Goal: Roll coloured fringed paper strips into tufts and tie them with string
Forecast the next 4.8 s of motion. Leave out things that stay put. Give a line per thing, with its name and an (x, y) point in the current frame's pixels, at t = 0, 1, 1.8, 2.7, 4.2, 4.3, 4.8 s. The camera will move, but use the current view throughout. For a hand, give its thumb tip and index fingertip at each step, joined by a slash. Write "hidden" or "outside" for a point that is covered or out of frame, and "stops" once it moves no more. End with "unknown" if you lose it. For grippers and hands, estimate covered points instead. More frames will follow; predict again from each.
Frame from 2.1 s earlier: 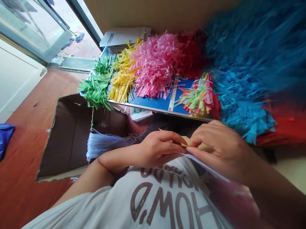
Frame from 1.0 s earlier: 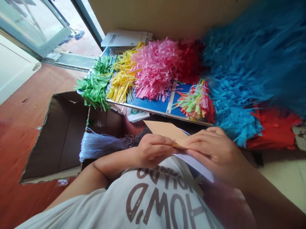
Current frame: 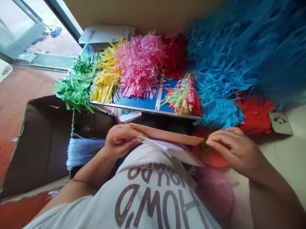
brown cardboard sheet: (165, 135) (159, 132) (160, 129) (160, 114) (155, 109) stops
white packet printed with tassels: (175, 151) (176, 157) (172, 152) (165, 144) (166, 124) stops
left hand: (145, 143)/(149, 141) (163, 147)/(166, 147) (165, 140)/(168, 140) (165, 125)/(167, 125) (158, 117)/(158, 120) stops
right hand: (210, 141)/(210, 145) (164, 127)/(165, 132) (165, 130)/(165, 131) (162, 115)/(166, 118) (164, 123)/(168, 126) (164, 123)/(168, 127) (165, 121)/(168, 125)

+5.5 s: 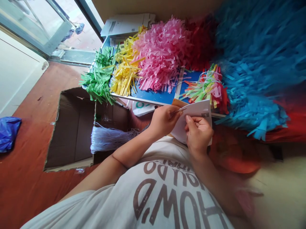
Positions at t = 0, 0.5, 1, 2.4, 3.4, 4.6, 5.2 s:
brown cardboard sheet: (178, 103) (179, 105) (205, 119) (238, 154) hidden hidden (256, 163)
white packet printed with tassels: (190, 120) (191, 121) (202, 141) (198, 132) (171, 89) (180, 80) (192, 82)
multicoloured paper tassel bundle: (208, 88) (208, 88) (208, 88) (208, 88) (208, 88) (204, 103) (201, 123)
left hand: (181, 112)/(180, 115) (181, 113)/(179, 116) (185, 125)/(188, 126) (186, 110)/(180, 111) (175, 118)/(175, 101) (192, 99)/(195, 88) (197, 100)/(200, 91)
right hand: (186, 114)/(188, 120) (191, 119)/(194, 128) (219, 132)/(219, 121) (281, 157)/(271, 154) (190, 97)/(190, 95) (198, 118)/(216, 107) (198, 105)/(199, 95)

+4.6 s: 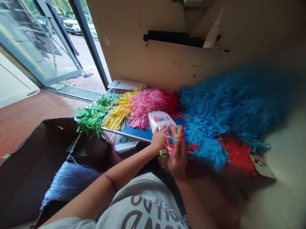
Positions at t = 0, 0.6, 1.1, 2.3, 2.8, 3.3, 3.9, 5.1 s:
white packet printed with tassels: (162, 124) (169, 126) (168, 129) (168, 154) (169, 166) (160, 149) (168, 158) (161, 157)
multicoloured paper tassel bundle: (176, 141) (180, 160) (174, 155) hidden hidden hidden hidden hidden
left hand: (170, 138)/(171, 131) (173, 139)/(175, 133) (174, 143)/(176, 137) (155, 137)/(152, 139) (149, 148)/(151, 145) (141, 142)/(143, 138) (145, 158)/(148, 141) (160, 166)/(162, 154)
right hand: (173, 153)/(180, 144) (175, 144)/(175, 135) (176, 152)/(175, 143) unknown

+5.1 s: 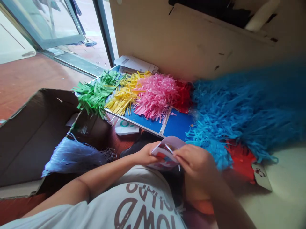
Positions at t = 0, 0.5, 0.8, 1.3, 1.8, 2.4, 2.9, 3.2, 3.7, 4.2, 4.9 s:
white packet printed with tassels: (167, 154) (166, 151) (168, 148) (168, 152) (170, 149) (170, 147) stops
left hand: (165, 163)/(168, 150) (163, 157)/(164, 145) (166, 149)/(165, 139) (163, 131)/(164, 135) (168, 129)/(167, 128) (171, 128)/(170, 127) (169, 128)/(169, 128) (173, 129)/(172, 128) (167, 125)/(168, 128) (174, 125)/(174, 125) (169, 122)/(168, 125)
right hand: (175, 155)/(172, 155) (189, 143)/(191, 133) (174, 148)/(178, 142) (181, 146)/(185, 143) (184, 138)/(187, 140) (183, 136)/(183, 135) (182, 135)/(180, 132) (182, 131)/(179, 131) (182, 131)/(177, 131) (181, 128)/(177, 127) (181, 129)/(178, 127)

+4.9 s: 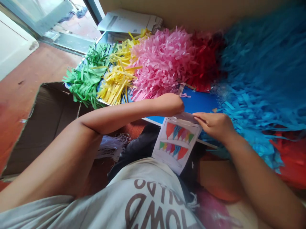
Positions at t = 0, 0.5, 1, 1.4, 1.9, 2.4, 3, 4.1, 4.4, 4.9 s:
white packet printed with tassels: (176, 142) (176, 142) (178, 147) (177, 149) (177, 154) (178, 160) (178, 158) (176, 160) (175, 161) (173, 165)
left hand: (177, 110)/(176, 114) (185, 113)/(175, 116) (185, 119)/(181, 121) (162, 124)/(175, 132) (165, 133)/(165, 128) (171, 142)/(168, 140) (170, 140)/(177, 139) (178, 142)/(177, 133) (176, 144)/(176, 130) (178, 147)/(175, 128)
right hand: (196, 118)/(191, 115) (195, 122)/(189, 119) (201, 123)/(200, 129) (202, 139)/(201, 127) (188, 156)/(209, 146) (202, 159)/(210, 160) (205, 152)/(211, 145) (203, 150)/(199, 143) (200, 150)/(195, 144) (187, 150)/(180, 143)

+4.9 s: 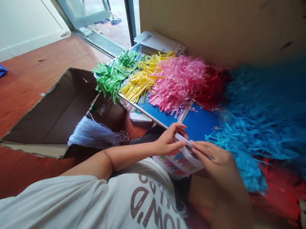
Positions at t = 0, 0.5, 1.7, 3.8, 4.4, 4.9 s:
brown cardboard sheet: (201, 192) (201, 192) (201, 192) (207, 190) (194, 165) (194, 160)
white packet printed with tassels: (181, 159) (182, 161) (191, 164) (228, 202) (213, 197) (205, 177)
left hand: (188, 145)/(187, 129) (188, 145)/(190, 131) (192, 152)/(203, 149) (210, 183)/(233, 203) (198, 185)/(204, 189) (196, 170)/(201, 172)
right hand: (195, 150)/(189, 143) (194, 150)/(188, 148) (201, 165)/(203, 154) (246, 211)/(242, 210) (227, 186)/(220, 182) (213, 160)/(212, 158)

